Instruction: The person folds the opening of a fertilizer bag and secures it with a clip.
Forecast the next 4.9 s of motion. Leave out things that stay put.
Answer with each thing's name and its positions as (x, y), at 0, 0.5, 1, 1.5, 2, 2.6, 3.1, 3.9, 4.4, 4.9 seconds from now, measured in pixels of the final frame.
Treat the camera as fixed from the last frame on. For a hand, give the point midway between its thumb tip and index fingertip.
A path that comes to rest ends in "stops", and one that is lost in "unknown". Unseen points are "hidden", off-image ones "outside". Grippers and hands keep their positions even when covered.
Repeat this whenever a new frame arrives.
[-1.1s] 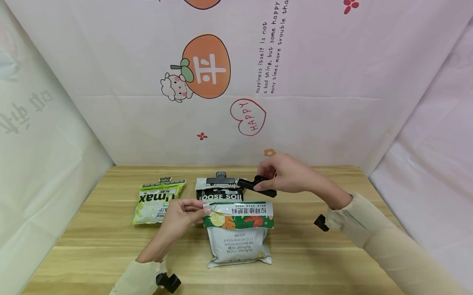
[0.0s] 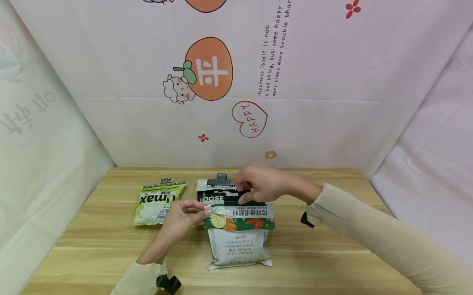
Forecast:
black bag clip: (245, 201) (242, 203) (238, 209) (238, 210) (237, 208) (237, 208) (236, 207) (237, 207) (237, 206) (241, 204)
right hand: (248, 200) (245, 200) (242, 205) (240, 206) (240, 208) (243, 204) (256, 204) (260, 242) (256, 248) (259, 245)

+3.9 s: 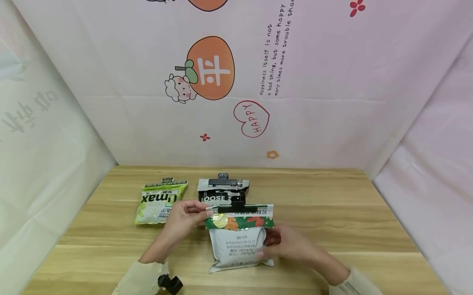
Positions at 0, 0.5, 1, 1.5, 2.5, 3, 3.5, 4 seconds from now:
black bag clip: (238, 207) (238, 206) (242, 204) (259, 195) (287, 175) (293, 176) (292, 179) (292, 180)
white fertilizer bag with green fruit-print top: (239, 236) (239, 236) (244, 234) (259, 225) (291, 204) (296, 202) stops
left hand: (215, 212) (215, 211) (220, 209) (236, 198) (268, 175) (276, 177) stops
right hand: (261, 243) (257, 249) (260, 246) (277, 242) (310, 211) (314, 208) stops

